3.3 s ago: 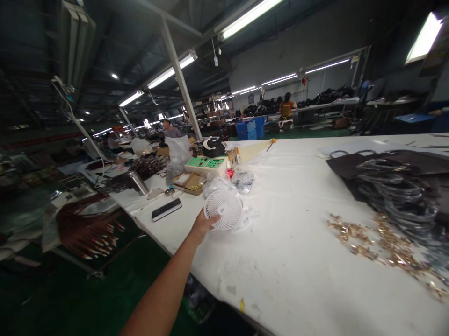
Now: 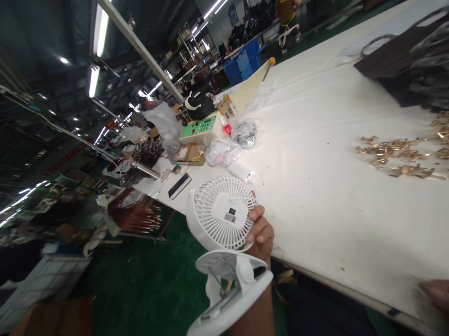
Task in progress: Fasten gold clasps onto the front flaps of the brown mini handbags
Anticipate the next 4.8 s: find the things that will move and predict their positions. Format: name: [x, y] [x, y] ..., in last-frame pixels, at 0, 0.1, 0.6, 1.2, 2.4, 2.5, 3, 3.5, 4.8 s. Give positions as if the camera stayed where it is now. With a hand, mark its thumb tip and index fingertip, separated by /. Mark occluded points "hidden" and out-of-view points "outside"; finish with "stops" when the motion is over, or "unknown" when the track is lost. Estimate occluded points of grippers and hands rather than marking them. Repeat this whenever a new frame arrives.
white clip-on desk fan: [224, 233] [224, 231] [226, 229] [227, 230] [242, 180] [246, 176] [249, 172] [250, 171] [245, 178]
left hand: [245, 209]/[246, 197] [243, 209]/[246, 197] [240, 212]/[252, 216] [236, 214]/[248, 205] unknown

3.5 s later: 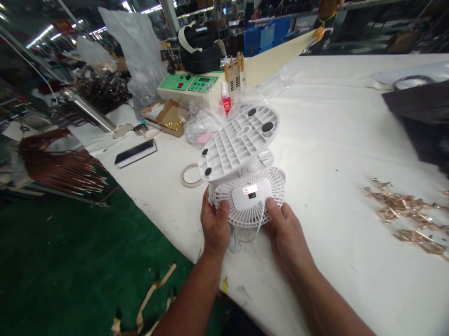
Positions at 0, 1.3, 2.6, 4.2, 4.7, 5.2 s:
white clip-on desk fan: [243, 177] [234, 185] [237, 180] [255, 180] [252, 179] [255, 218]
left hand: [226, 201]/[219, 182] [239, 203]/[210, 186] [237, 204]/[207, 185] [247, 213]/[215, 189] [246, 212]/[215, 190] [227, 235]/[204, 227]
right hand: [270, 202]/[265, 199] [261, 206]/[267, 200] [261, 204]/[262, 200] [267, 198]/[264, 186] [275, 196]/[267, 184] unknown

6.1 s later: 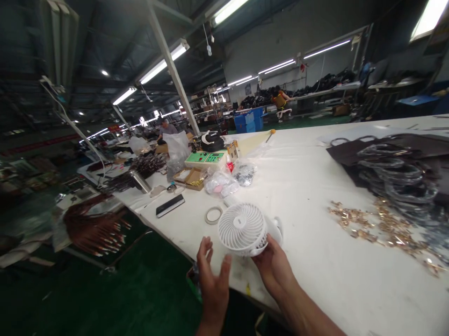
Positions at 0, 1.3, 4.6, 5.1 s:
white clip-on desk fan: [245, 230] [245, 212] hidden hidden
brown handbag panel with wrapped handles: hidden hidden [419, 133] [404, 133]
left hand: [227, 252]/[209, 237] [232, 206]/[232, 194] [346, 157]/[340, 163] [354, 143]/[348, 150]
right hand: [266, 232]/[257, 231] [264, 230]/[263, 210] outside [430, 128]/[440, 132]

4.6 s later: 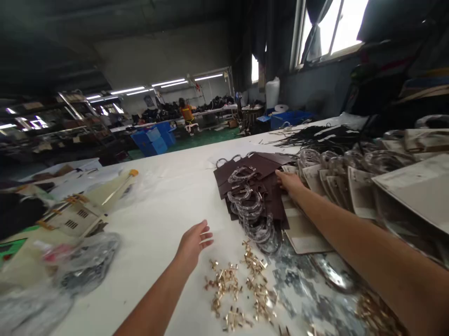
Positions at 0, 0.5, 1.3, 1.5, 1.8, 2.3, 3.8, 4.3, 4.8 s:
brown handbag panel with wrapped handles: [258, 168] [254, 163] [235, 134] [244, 169] [239, 173] [244, 177] [238, 174] [242, 183] [244, 173]
stack of brown handbag panels: [251, 198] [251, 198] [251, 198] [251, 198] [251, 198] [251, 194] [244, 189] [246, 197] [246, 186]
left hand: [208, 221]/[207, 225] [224, 183]/[223, 189] [229, 186]/[225, 183] [229, 187]/[226, 181] [225, 184]/[226, 181] [234, 174]/[234, 182] [235, 180]/[230, 177] [233, 186]/[236, 190] [230, 167]/[226, 166]
right hand: [275, 168]/[277, 172] [264, 159]/[270, 161] [255, 132]/[256, 127] [255, 158]/[258, 156] [249, 168]/[253, 165] unknown

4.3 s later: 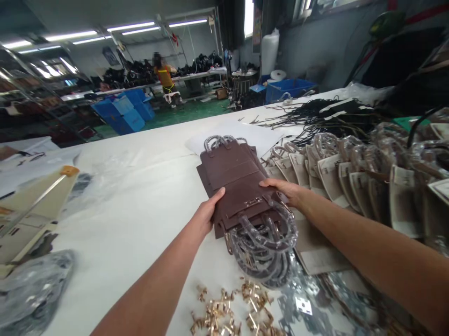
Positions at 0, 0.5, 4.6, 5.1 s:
stack of brown handbag panels: [241, 199] [251, 205] hidden hidden
left hand: [225, 192]/[228, 192] [221, 172]/[214, 164] unknown
right hand: [258, 184]/[255, 188] [263, 167]/[258, 166] unknown

